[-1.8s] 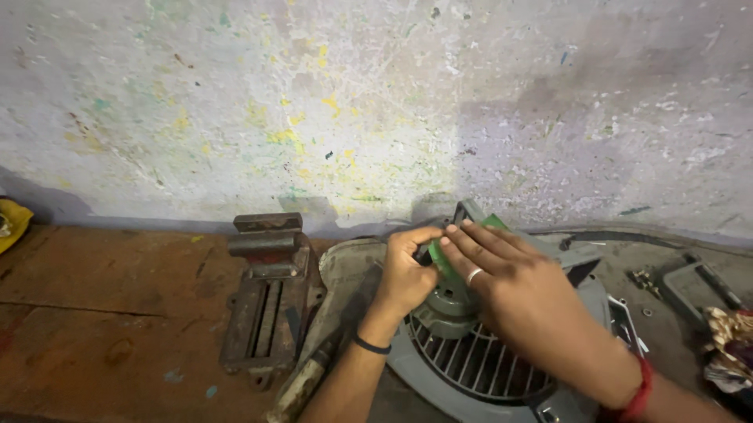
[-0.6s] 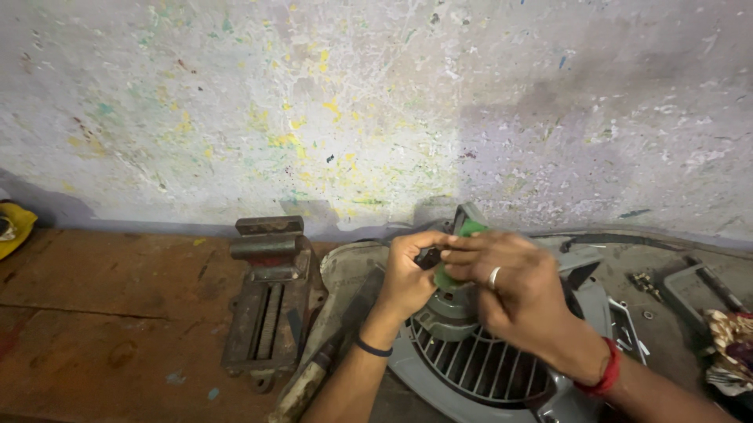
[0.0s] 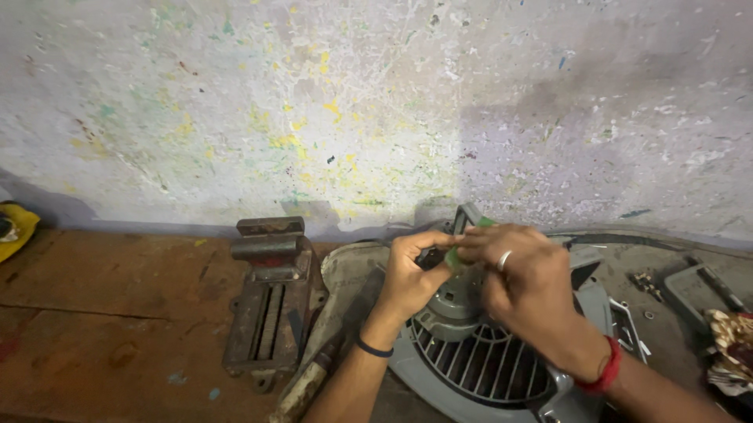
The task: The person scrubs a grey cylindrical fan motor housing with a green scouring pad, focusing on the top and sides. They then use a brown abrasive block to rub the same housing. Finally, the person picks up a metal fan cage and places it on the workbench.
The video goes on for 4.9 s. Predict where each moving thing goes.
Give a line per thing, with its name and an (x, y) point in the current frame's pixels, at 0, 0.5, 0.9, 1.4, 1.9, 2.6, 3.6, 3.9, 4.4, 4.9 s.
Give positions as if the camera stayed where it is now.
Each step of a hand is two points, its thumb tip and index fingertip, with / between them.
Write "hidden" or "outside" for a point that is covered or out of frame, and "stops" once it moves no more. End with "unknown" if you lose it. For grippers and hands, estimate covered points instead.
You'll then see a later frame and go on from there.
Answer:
green scouring pad: (462, 248) (456, 247) (442, 254) (431, 243) (434, 254) (432, 251) (438, 259) (440, 250) (442, 241) (443, 239)
left hand: (457, 260)/(462, 247) (460, 264)/(462, 255) (466, 263)/(462, 254) (464, 263)/(463, 251) (462, 268)/(457, 259) (465, 266)/(459, 265) (466, 265)/(462, 263) (463, 268)/(462, 263) (463, 265)/(462, 260) (463, 265)/(463, 257)
right hand: (494, 265)/(465, 257) (496, 262)/(460, 249) (492, 251)/(461, 230) (475, 262)/(446, 231) (467, 267)/(444, 252) (465, 264)/(444, 253) (468, 263)/(454, 264) (472, 268)/(454, 258) (467, 263)/(455, 254) (466, 260)/(456, 251)

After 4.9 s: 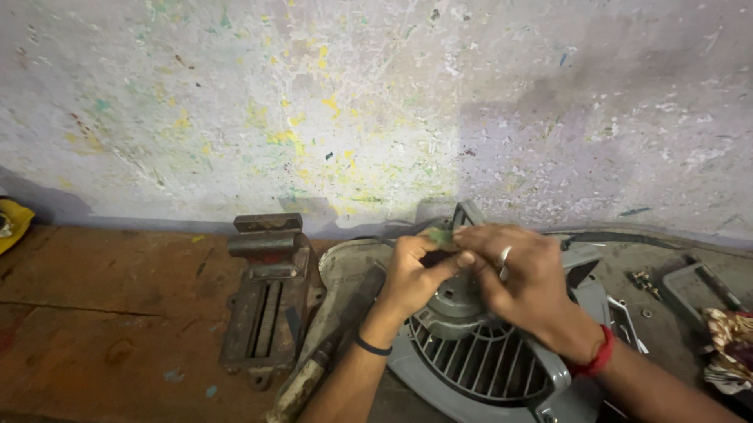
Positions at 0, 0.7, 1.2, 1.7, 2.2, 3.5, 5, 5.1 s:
green scouring pad: (444, 237) (451, 241) (451, 253) (448, 245) (458, 246) (466, 242) hidden hidden
grey cylindrical fan motor: (454, 300) (456, 299) (453, 306) (456, 302) (457, 300) (449, 312) (470, 290) (471, 290)
left hand: (463, 263)/(463, 255) (465, 262)/(465, 256) (470, 259)/(464, 259) (464, 264)/(461, 257) (471, 265)/(462, 259) (471, 274)/(456, 263) (482, 324)/(483, 247) (483, 323)/(482, 247)
right hand: (467, 259)/(456, 249) (482, 242)/(472, 232) (475, 265)/(464, 263) (478, 256)/(468, 251) (481, 252)/(471, 245) (456, 277)/(457, 270) outside outside

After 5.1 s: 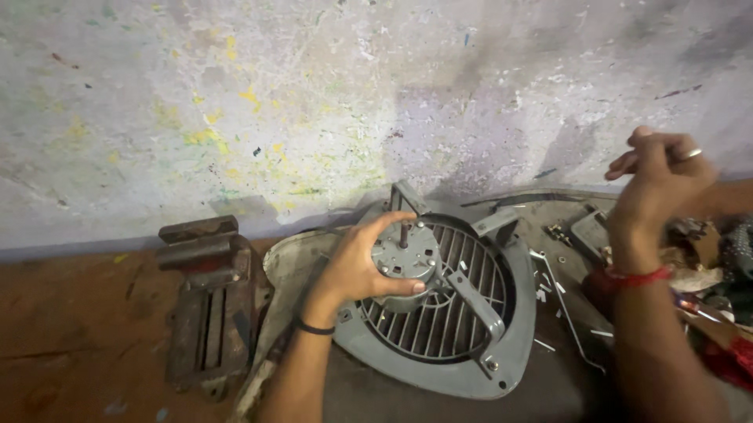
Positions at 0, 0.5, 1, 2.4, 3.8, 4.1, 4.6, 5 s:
grey cylindrical fan motor: (406, 261) (409, 257) (394, 235) (423, 256) (421, 256) (422, 259) (415, 267) (405, 259)
left hand: (420, 289)/(412, 219) (390, 240)/(385, 199) (339, 206)/(381, 204) (445, 279)/(422, 216) (446, 279)/(419, 217) (443, 291)/(425, 208) (420, 247)/(400, 200) (375, 211)/(390, 215)
right hand: (643, 130)/(636, 147) (592, 167)/(585, 175) (572, 206)/(575, 202) (570, 234)/(572, 229) (584, 251)/(589, 249) (577, 258)/(582, 250) (573, 258)/(575, 251) (571, 260)/(571, 252)

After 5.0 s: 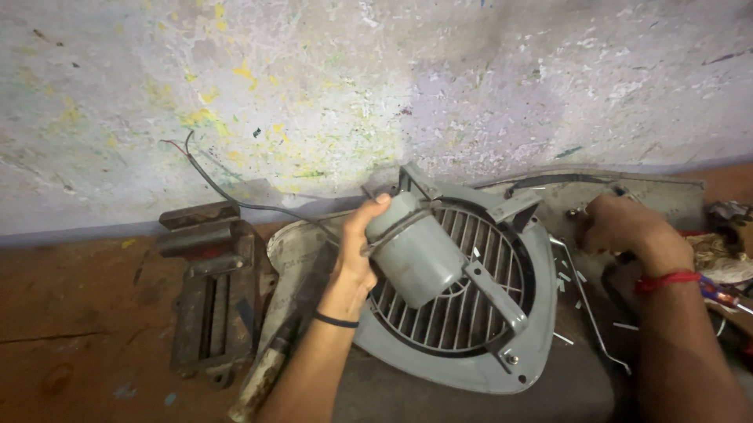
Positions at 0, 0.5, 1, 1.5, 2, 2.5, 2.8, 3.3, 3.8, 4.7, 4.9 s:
grey cylindrical fan motor: (413, 249) (390, 227) (405, 195) (432, 208) (414, 199) (435, 218) (443, 223) (455, 216) (459, 213) stops
left hand: (380, 198)/(397, 202) (328, 195)/(381, 179) (341, 196)/(396, 177) (357, 213)/(400, 188) (337, 207)/(392, 181) (371, 221)/(428, 199) (376, 222)/(429, 201) (398, 221)/(468, 214) (403, 219)/(463, 210) (406, 227)/(455, 213) (401, 223)/(469, 216)
right hand: (593, 249)/(593, 240) (564, 182)/(565, 171) (535, 214)/(532, 219) (526, 292)/(513, 287) (646, 247)/(611, 262) (559, 214)/(539, 226) (524, 227)/(510, 229) (525, 218)/(511, 219) (525, 211)/(515, 216) (519, 215)/(515, 223) (499, 256)/(499, 260)

